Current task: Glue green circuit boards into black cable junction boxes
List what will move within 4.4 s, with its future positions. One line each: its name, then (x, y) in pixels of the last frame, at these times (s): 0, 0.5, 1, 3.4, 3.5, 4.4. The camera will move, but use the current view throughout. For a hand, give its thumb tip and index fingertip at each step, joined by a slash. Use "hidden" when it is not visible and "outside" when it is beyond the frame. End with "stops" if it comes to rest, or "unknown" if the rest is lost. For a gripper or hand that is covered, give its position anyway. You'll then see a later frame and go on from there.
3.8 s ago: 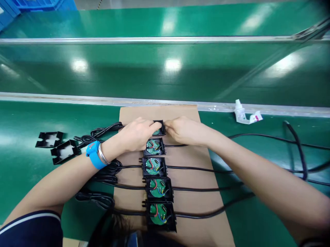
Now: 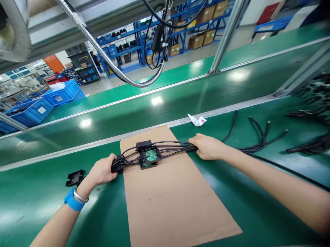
bunch of wired black junction boxes: (149, 155) (126, 121) (94, 136) stops
black junction box shell: (75, 178) (75, 178) (75, 178) (137, 166) (141, 169) (137, 189)
black junction box shell: (90, 184) (90, 184) (90, 184) (154, 175) (157, 178) (159, 186)
left hand: (115, 172)/(116, 164) (104, 131)/(103, 126) (60, 178)/(57, 169) unknown
right hand: (201, 149)/(194, 147) (196, 78)/(203, 79) (136, 139)/(134, 131) (158, 176)/(148, 170) (163, 173)/(149, 168) (104, 189)/(104, 192)

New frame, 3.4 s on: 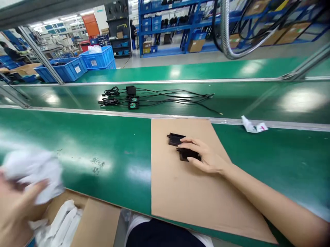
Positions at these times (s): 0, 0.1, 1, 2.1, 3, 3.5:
black junction box shell: (176, 139) (179, 142) (187, 153) stops
black junction box shell: (188, 154) (190, 157) (192, 164) stops
white wrapping sheet: hidden hidden (121, 153) (144, 138) (138, 148) (138, 148)
white wrapping sheet: hidden hidden hidden (115, 143) (106, 139) (109, 106)
right hand: (188, 157)/(178, 148) (194, 157)/(180, 147) (132, 149)/(132, 152) (144, 96)/(145, 97) (104, 132)/(108, 132) (79, 76)/(89, 81)

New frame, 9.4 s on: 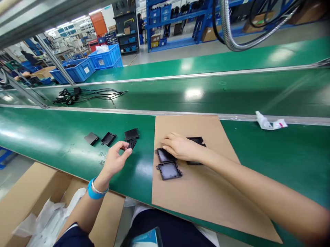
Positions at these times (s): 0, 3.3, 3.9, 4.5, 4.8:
black junction box shell: (166, 154) hidden hidden (197, 166) (197, 166)

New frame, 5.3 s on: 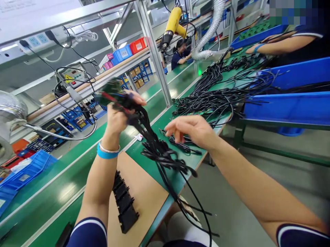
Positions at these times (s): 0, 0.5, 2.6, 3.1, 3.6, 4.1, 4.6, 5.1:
green circuit board with cables: (120, 114) (118, 99) hidden (99, 142) (114, 176) (128, 182) (117, 167) (120, 175)
green circuit board with cables: hidden hidden hidden (91, 145) (121, 182) (129, 193) stops
green circuit board with cables: (121, 99) (81, 105) hidden (76, 153) (122, 193) (127, 202) stops
green circuit board with cables: (99, 92) (48, 106) hidden (64, 158) (129, 207) (133, 215) stops
green circuit board with cables: (109, 93) outside hidden (49, 166) (136, 226) (137, 230) stops
left hand: (139, 106)/(137, 105) (71, 101)/(71, 100) (107, 144)/(133, 135) (84, 221)/(107, 176) outside/(93, 221) (118, 230)/(116, 227) (108, 225)/(104, 229) (92, 205)/(94, 210)
right hand: (171, 124)/(162, 130) (160, 126)/(158, 131) unknown

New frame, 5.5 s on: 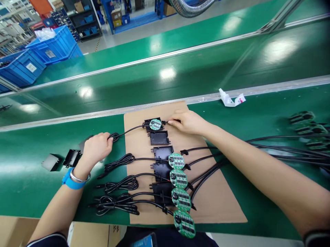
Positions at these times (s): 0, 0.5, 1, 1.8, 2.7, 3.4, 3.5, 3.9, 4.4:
green circuit board with cables: (176, 161) (176, 161) (177, 164) (160, 141) (163, 137) stops
green circuit board with cables: (178, 179) (178, 179) (178, 179) (178, 179) (167, 159) (166, 157) stops
green circuit board with cables: (181, 199) (181, 199) (181, 199) (181, 199) (181, 199) (186, 207) (189, 212) (170, 177) (164, 175)
left hand: (111, 137)/(108, 141) (123, 141)/(126, 132) (146, 166)/(147, 156) (130, 143)/(132, 141) (142, 159)/(145, 156) (154, 208)/(155, 199) (154, 210)/(155, 199) (139, 177)/(139, 176) (137, 180)/(135, 175)
right hand: (169, 121)/(170, 124) (173, 149)/(176, 148) (179, 167)/(183, 163) (181, 137)/(182, 142) (180, 162)/(179, 155) (184, 215)/(190, 207) (183, 212)/(191, 211) (184, 179)/(177, 168) (184, 179)/(178, 173)

